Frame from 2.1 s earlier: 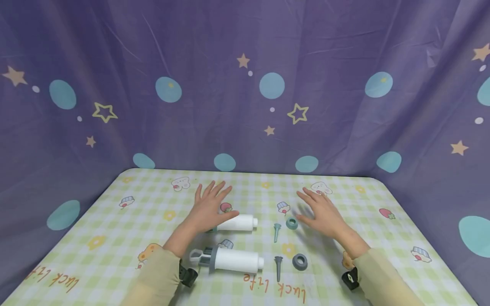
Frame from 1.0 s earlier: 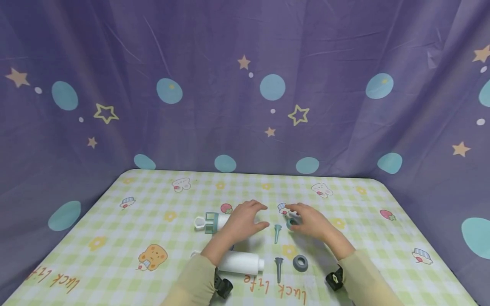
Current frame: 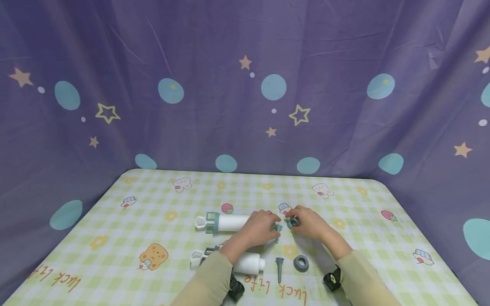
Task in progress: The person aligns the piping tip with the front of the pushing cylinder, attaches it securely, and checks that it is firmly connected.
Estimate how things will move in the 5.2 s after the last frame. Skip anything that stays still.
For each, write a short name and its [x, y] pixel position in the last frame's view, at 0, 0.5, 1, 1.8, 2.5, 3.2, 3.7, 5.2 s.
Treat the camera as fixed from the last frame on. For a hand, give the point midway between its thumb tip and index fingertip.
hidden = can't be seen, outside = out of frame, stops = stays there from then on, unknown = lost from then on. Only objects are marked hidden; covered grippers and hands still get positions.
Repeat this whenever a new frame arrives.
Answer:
teal piping tip: [278, 233] [277, 238] [276, 234] [269, 213] [264, 202] [265, 199] [266, 200] [274, 205]
teal screw ring: [293, 223] [292, 223] [289, 222] [284, 212] [277, 207] [274, 205] stops
left hand: [275, 228] [272, 231] [270, 226] [260, 210] [253, 201] [254, 197] [257, 198] [267, 206]
right hand: [283, 223] [283, 225] [282, 222] [277, 213] [271, 208] [268, 206] stops

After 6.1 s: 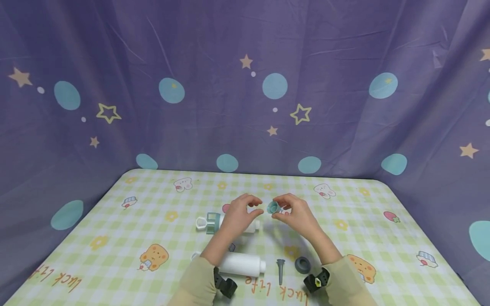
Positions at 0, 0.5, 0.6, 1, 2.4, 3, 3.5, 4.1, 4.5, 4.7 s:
white piping cylinder with teal end: [230, 224] [230, 224] [232, 224] [233, 224] [241, 208] [241, 207] [243, 206] stops
teal piping tip: [274, 209] [274, 212] [274, 213] [274, 214] [280, 212] [281, 211] [282, 209] stops
left hand: [258, 207] [245, 220] [242, 223] [241, 224] [250, 210] [252, 209] [253, 207] stops

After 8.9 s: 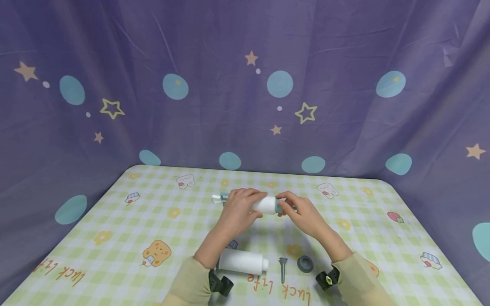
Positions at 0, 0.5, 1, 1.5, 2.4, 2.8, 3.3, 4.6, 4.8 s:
white piping cylinder with teal end: [249, 202] [248, 203] [247, 203] [249, 204] [247, 204] [248, 207] [249, 212] [249, 219] [250, 218]
teal piping tip: [289, 207] [289, 208] [289, 208] [290, 209] [289, 207] [290, 210] [288, 214] [286, 220] [286, 220]
teal screw ring: [279, 206] [277, 205] [277, 205] [278, 206] [277, 205] [277, 208] [277, 213] [277, 219] [277, 219]
left hand: [260, 205] [258, 204] [258, 205] [259, 206] [258, 205] [258, 208] [259, 213] [263, 218] [266, 221]
right hand: [271, 201] [269, 207] [270, 206] [270, 205] [269, 207] [269, 208] [269, 214] [283, 217] [287, 224]

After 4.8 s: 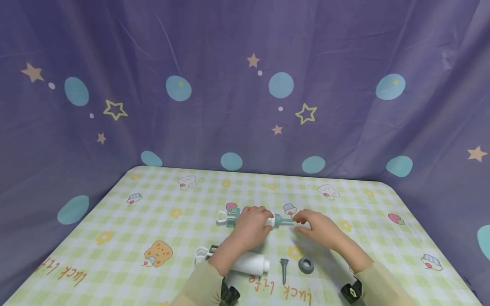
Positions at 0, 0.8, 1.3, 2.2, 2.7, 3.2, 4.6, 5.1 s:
gray piping tip: [284, 269] [284, 269] [284, 270] [283, 245] [280, 229] [277, 217] [281, 218] [282, 225]
gray screw ring: [306, 266] [305, 264] [305, 264] [299, 244] [289, 231] [282, 223] [281, 217] [282, 225]
left hand: [267, 222] [280, 259] [278, 263] [275, 240] [270, 223] [269, 216] [274, 221] [265, 236]
right hand: [288, 225] [293, 259] [294, 263] [290, 244] [283, 232] [276, 224] [273, 218] [275, 224]

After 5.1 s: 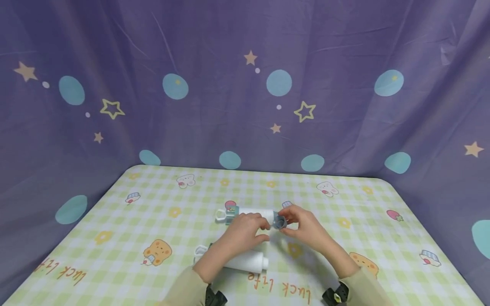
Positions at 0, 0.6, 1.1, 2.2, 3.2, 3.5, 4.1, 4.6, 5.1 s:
white piping cylinder with gray end: [235, 259] [235, 262] [235, 262] [243, 226] [246, 220] stops
gray piping tip: [281, 223] [284, 230] [285, 232] [284, 226] [291, 223] stops
left hand: [264, 234] [257, 261] [251, 267] [260, 225] [264, 221] stops
right hand: [273, 222] [276, 230] [277, 231] [274, 225] [271, 222] [271, 222] [270, 221] [270, 223] [272, 218]

